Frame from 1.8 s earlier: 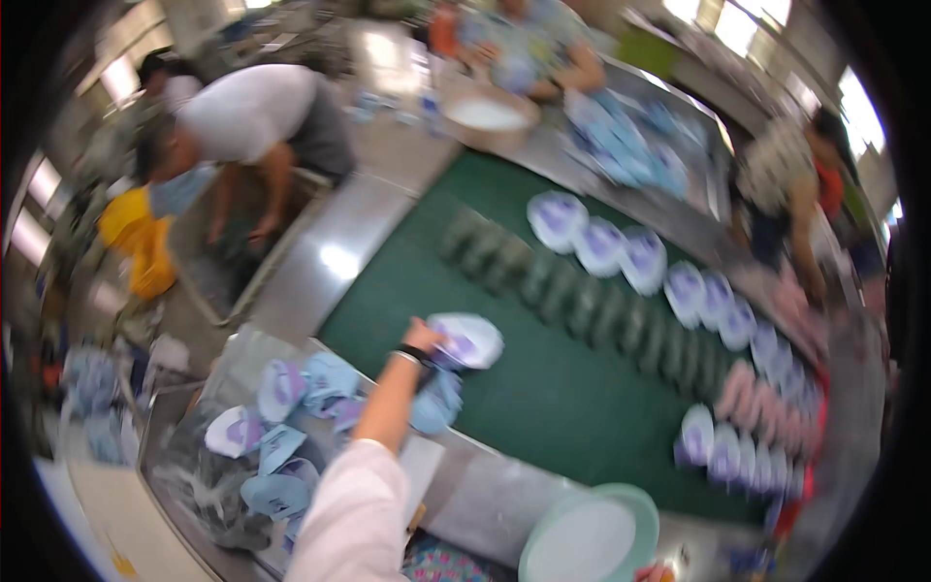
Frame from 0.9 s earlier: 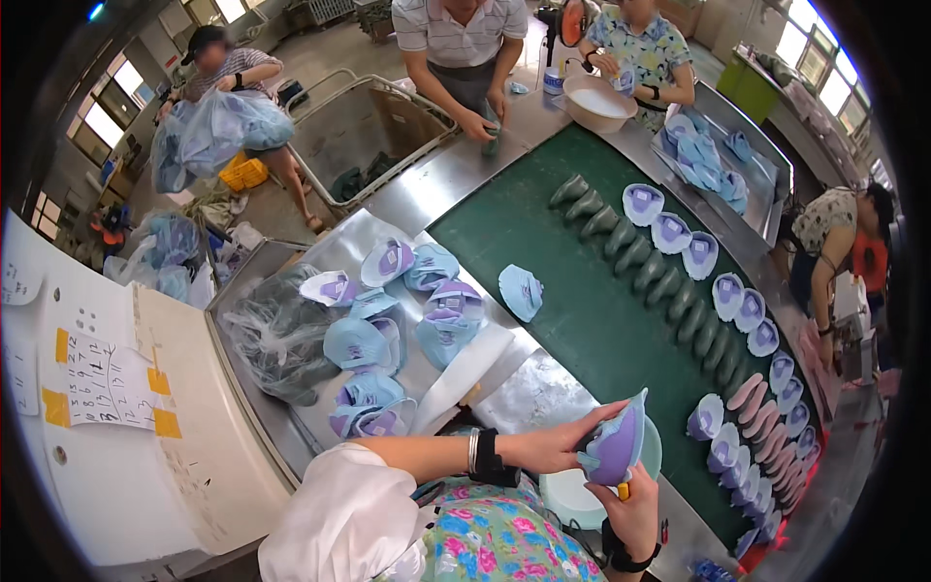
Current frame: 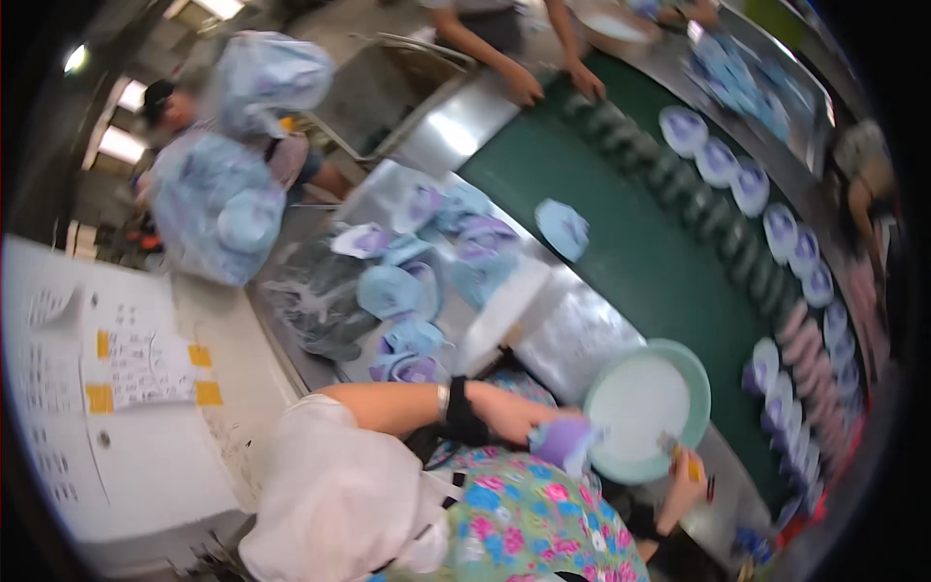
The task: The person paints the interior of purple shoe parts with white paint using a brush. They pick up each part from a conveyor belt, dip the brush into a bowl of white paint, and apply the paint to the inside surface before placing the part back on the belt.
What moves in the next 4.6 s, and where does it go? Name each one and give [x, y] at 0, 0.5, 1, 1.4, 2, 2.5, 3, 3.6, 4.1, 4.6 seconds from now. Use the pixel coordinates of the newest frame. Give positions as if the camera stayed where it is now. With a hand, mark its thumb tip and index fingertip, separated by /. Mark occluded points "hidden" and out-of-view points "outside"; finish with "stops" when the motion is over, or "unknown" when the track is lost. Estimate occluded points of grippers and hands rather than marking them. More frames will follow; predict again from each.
yellow-handled paintbrush: [684, 460] [663, 431] [676, 443] [673, 467] [706, 482] [689, 517] [683, 512] [730, 460] [706, 440] [687, 432]
purple and blue shoe upper: [567, 442] [538, 438] [601, 419] [620, 408] [608, 409] [642, 437] [733, 321] [753, 354] stops
purple and blue shoe upper: [561, 228] [561, 228] [561, 228] [561, 228] [561, 228] [561, 228] [561, 228] [591, 253] [671, 398] [654, 381]
left hand: [552, 451]/[592, 433] [533, 439]/[555, 418] [606, 413]/[617, 398] [626, 411]/[642, 386] [628, 399]/[634, 405] [671, 414]/[673, 421] [740, 328]/[738, 322] [594, 252]/[592, 243] [670, 386]/[685, 369] [650, 367]/[659, 342]
right hand: [688, 450]/[684, 449] [661, 431]/[668, 428] [676, 449]/[685, 440] [680, 460]/[673, 466] [702, 483]/[708, 480] [698, 514]/[693, 518] [691, 510]/[687, 515] [726, 455]/[712, 459] [672, 438]/[686, 417] [650, 422]/[664, 404]

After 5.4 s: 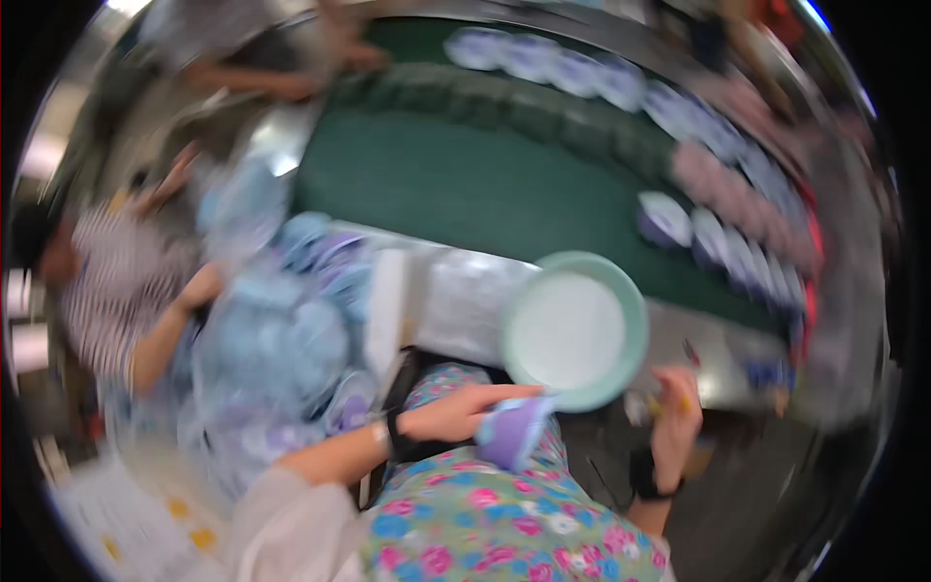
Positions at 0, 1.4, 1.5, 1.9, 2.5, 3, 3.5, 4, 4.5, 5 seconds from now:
yellow-handled paintbrush: [662, 403] [627, 401] [629, 397] [653, 388] [686, 408] [688, 388] [674, 359] [550, 354] [589, 407] [617, 362]
purple and blue shoe upper: [514, 431] [584, 334] [582, 334] [573, 378] [633, 232] [659, 228] stops
purple and blue shoe upper: [343, 272] [343, 272] [343, 272] [343, 272] [343, 272] [343, 272] [354, 264] [521, 267] [575, 327] [480, 427]
left hand: [518, 425]/[546, 389] [547, 335]/[555, 312] [545, 333]/[553, 311] [571, 362]/[585, 356] [614, 234]/[617, 229] [616, 248]/[609, 237] [356, 293]/[331, 272] [481, 258]/[512, 257] [531, 372]/[569, 320] [459, 445]/[488, 405]
right hand: [663, 381]/[654, 379] [626, 395]/[626, 398] [631, 391]/[632, 395] [652, 398]/[660, 383] [694, 406]/[691, 410] [700, 384]/[696, 388] [685, 328]/[673, 351] [530, 329]/[527, 308] [553, 410]/[561, 363] [617, 359]/[617, 360]

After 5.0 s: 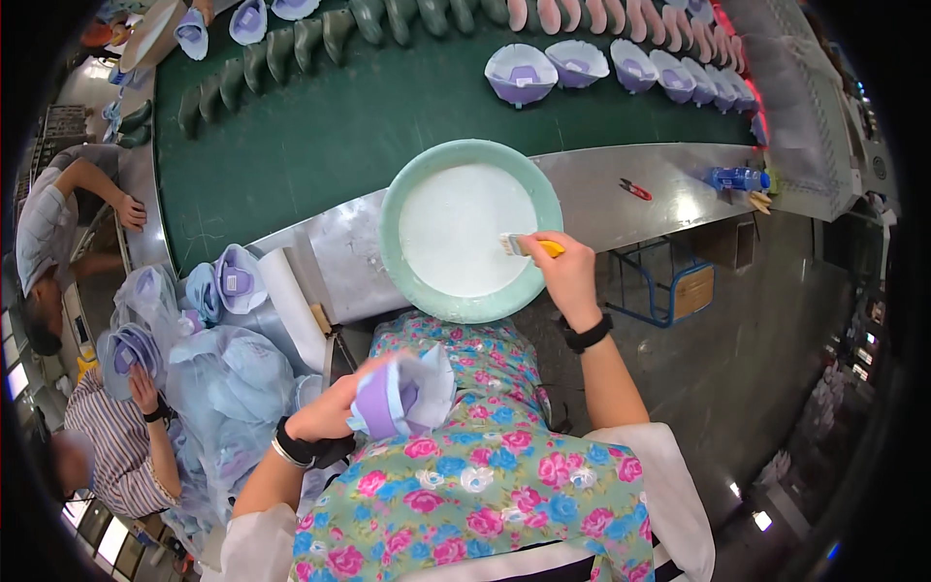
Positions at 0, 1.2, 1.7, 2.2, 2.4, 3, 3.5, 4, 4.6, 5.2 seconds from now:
yellow-handled paintbrush: [534, 246] [557, 305] [589, 262] [583, 277] [640, 274] [625, 240] [561, 212] [422, 280] [514, 247] [468, 258]
purple and blue shoe upper: [403, 394] [440, 250] [427, 287] [487, 333] [476, 212] [489, 79] stops
purple and blue shoe upper: hidden hidden [228, 163] [228, 163] [228, 163] [228, 163] [252, 167] [381, 200] [396, 404] [423, 306]
left hand: [394, 420]/[402, 367] [399, 278]/[389, 232] [386, 265]/[414, 264] [468, 313]/[483, 303] [432, 194]/[448, 187] [379, 130]/[371, 113] [250, 175]/[233, 159] [353, 244]/[374, 211] [385, 426]/[394, 378] [394, 312]/[396, 280]
right hand: [530, 244]/[534, 244] [550, 294]/[555, 295] [581, 267]/[587, 254] [580, 271]/[586, 274] [642, 258]/[642, 271] [638, 227]/[637, 236] [539, 201]/[531, 204] [403, 284]/[390, 251] [501, 245]/[506, 237] [481, 267]/[481, 245]

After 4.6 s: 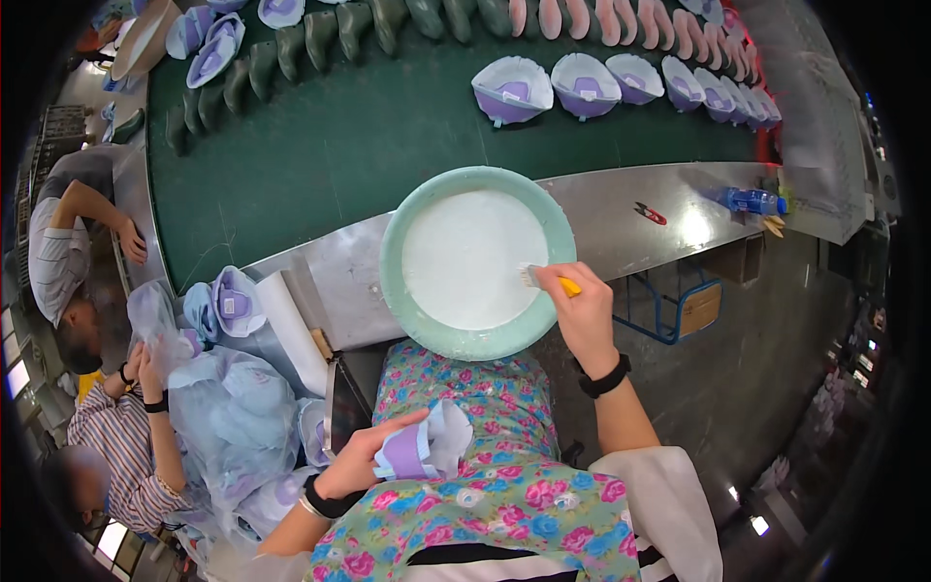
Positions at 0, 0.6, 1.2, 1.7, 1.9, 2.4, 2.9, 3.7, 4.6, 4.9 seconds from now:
yellow-handled paintbrush: [554, 281] [511, 297] [568, 317] [585, 316] [573, 329] [625, 333] [610, 285] [436, 277] [579, 287] [519, 263]
purple and blue shoe upper: [425, 442] [454, 337] [443, 289] [438, 300] [446, 355] [469, 292] [481, 84] stops
purple and blue shoe upper: [237, 301] [237, 301] [237, 301] [237, 301] [237, 301] [237, 301] [237, 301] [239, 222] [444, 445] [440, 406]
left hand: [412, 464]/[421, 414] [422, 346]/[421, 309] [407, 312]/[403, 291] [392, 306]/[399, 294] [417, 327]/[440, 324] [418, 254]/[436, 250] [438, 133]/[442, 119] [228, 236]/[207, 221] [439, 465]/[459, 429] [435, 435]/[436, 381]
right hand: [541, 279]/[545, 269] [524, 307]/[525, 284] [567, 317]/[574, 309] [582, 322]/[586, 311] [573, 339]/[578, 322] [627, 318]/[630, 325] [623, 272]/[626, 282] [408, 279]/[397, 244] [554, 283]/[560, 266] [519, 267]/[522, 253]

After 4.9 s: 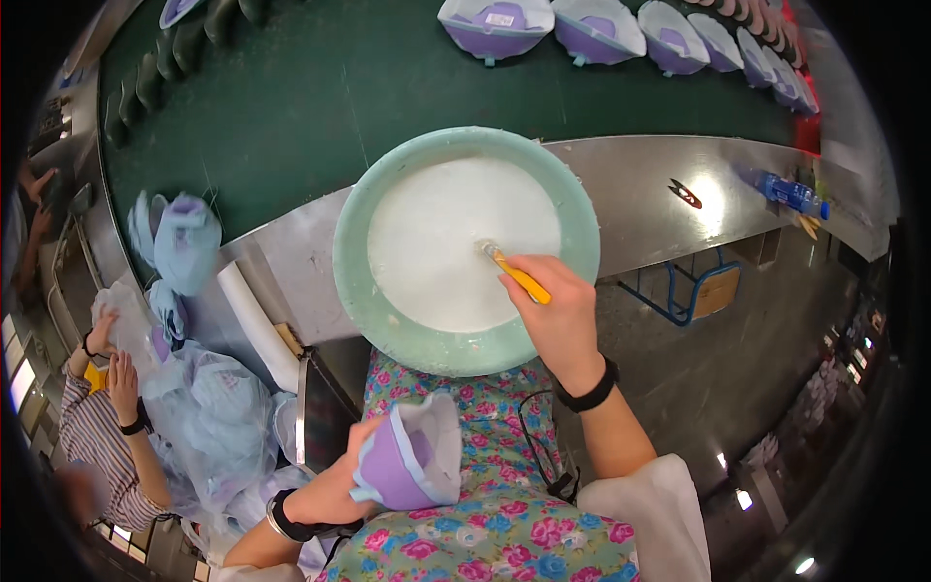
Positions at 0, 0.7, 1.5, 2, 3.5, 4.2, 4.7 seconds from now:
yellow-handled paintbrush: [515, 272] [551, 322] [530, 439] [673, 336] [375, 461] [469, 282] [487, 332]
purple and blue shoe upper: [409, 454] [414, 342] [451, 396] [396, 150] [425, 2] stops
purple and blue shoe upper: hidden [224, 123] [224, 123] [224, 123] [292, 354] [365, 409] [392, 359]
left hand: [405, 482]/[407, 416] [389, 377]/[372, 321] [419, 365]/[443, 346] [330, 167]/[349, 146] [307, 402]/[279, 322] [343, 423]/[333, 371] [350, 373]/[352, 321]
right hand: [515, 278]/[521, 260] [543, 326]/[553, 316] [536, 433]/[547, 409] [678, 321]/[679, 329] [357, 457]/[318, 425] [469, 290]/[477, 275] [479, 348]/[490, 326]

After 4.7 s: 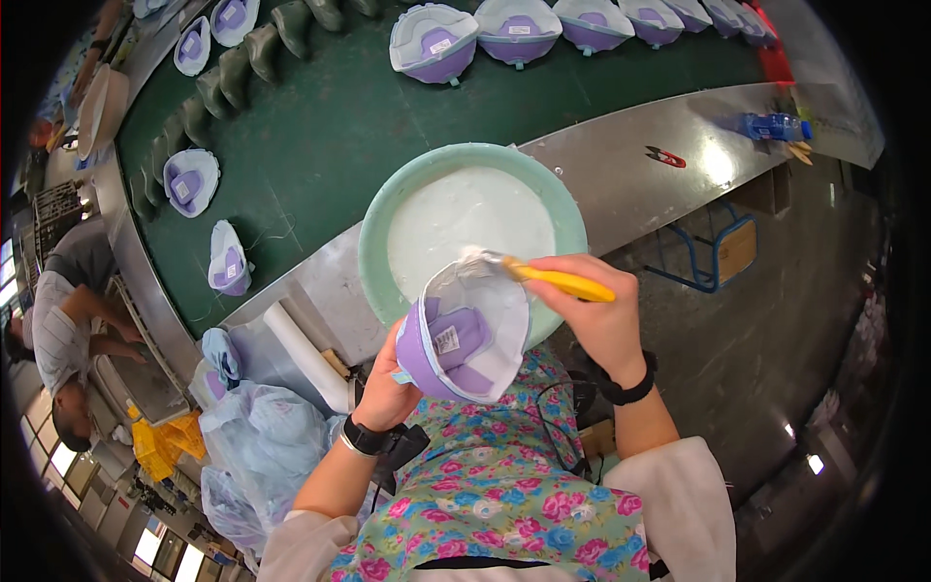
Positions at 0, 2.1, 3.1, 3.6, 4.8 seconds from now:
yellow-handled paintbrush: [541, 275] [589, 278] [361, 416] [511, 319] [494, 387]
purple and blue shoe upper: [463, 329] [381, 72] stops
purple and blue shoe upper: [191, 182] [191, 182] [437, 258] [425, 439] [394, 307]
left hand: [426, 352]/[420, 308] [276, 156]/[260, 141] [334, 387]/[276, 333] [382, 468]/[392, 436] [361, 351]/[354, 333]
right hand: [538, 291]/[542, 270] [599, 253]/[597, 268] [328, 408]/[307, 372] [496, 318]/[501, 304] [481, 380]/[493, 378]

